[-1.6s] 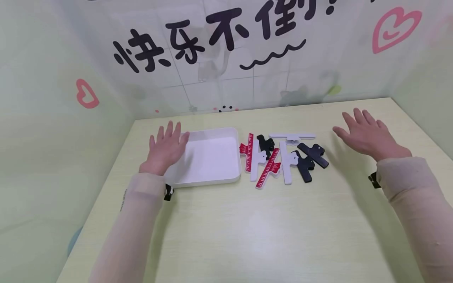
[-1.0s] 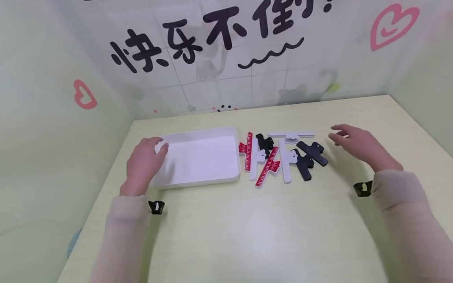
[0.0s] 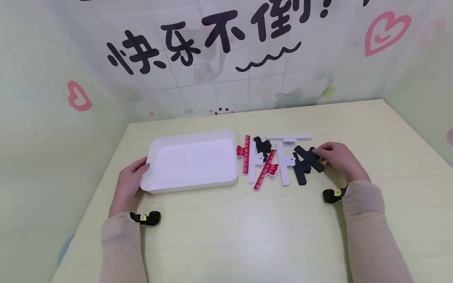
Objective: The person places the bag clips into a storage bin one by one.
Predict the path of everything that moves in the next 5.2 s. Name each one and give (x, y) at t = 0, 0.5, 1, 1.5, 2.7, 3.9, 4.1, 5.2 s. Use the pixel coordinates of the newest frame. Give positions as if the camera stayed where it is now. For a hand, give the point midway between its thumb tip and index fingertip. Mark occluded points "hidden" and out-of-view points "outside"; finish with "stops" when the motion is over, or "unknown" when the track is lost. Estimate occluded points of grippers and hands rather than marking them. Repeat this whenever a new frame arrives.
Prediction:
black bag clip: (310, 158) (313, 152) (320, 143) (319, 136) (298, 131) (241, 131) (231, 137) (211, 163)
right hand: (308, 151) (312, 144) (318, 138) (317, 138) (300, 133) (241, 132) (231, 137) (208, 159)

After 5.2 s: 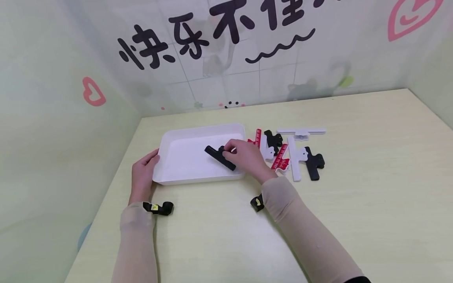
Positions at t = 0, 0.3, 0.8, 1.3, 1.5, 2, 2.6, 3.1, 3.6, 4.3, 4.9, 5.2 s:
black bag clip: (220, 157) (219, 164) (221, 170) stops
right hand: (217, 153) (215, 159) (214, 163) (214, 165) (214, 164) (214, 160) (229, 142) (262, 127) (292, 123) (300, 128) stops

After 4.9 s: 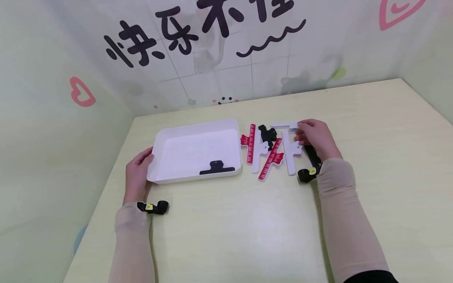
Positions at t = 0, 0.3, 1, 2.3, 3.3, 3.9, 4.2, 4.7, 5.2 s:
long white bag clip: (294, 126) (293, 126) (293, 123) (270, 116) (238, 125) (219, 141) (219, 144) (217, 149) (216, 149)
right hand: (292, 123) (291, 122) (291, 119) (270, 112) (239, 120) (218, 136) (216, 141) (212, 146) (211, 148)

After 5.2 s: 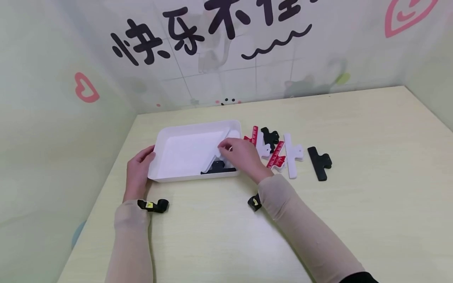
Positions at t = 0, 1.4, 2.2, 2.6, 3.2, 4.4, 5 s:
right hand: (213, 148) (212, 154) (211, 155) (211, 157) (214, 150) (259, 121) (270, 123)

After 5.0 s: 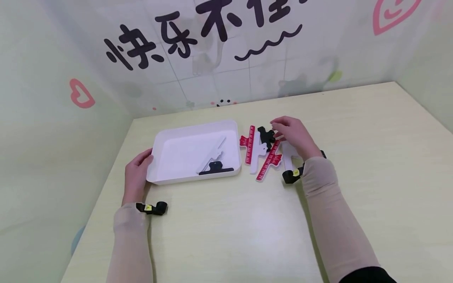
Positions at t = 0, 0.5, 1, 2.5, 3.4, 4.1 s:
black bag clip: (266, 137) (266, 137) (266, 137) (263, 128) (239, 134) (218, 147)
right hand: (265, 123) (266, 127) (263, 132) (264, 121) (238, 126) (214, 143)

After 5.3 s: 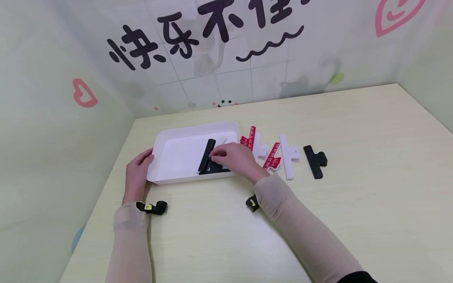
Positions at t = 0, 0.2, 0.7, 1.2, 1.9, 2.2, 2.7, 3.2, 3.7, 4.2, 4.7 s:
right hand: (205, 158) (204, 159) (204, 158) (204, 158) (207, 158) (207, 156) (216, 144) (228, 140) (241, 141) (250, 142) (256, 145)

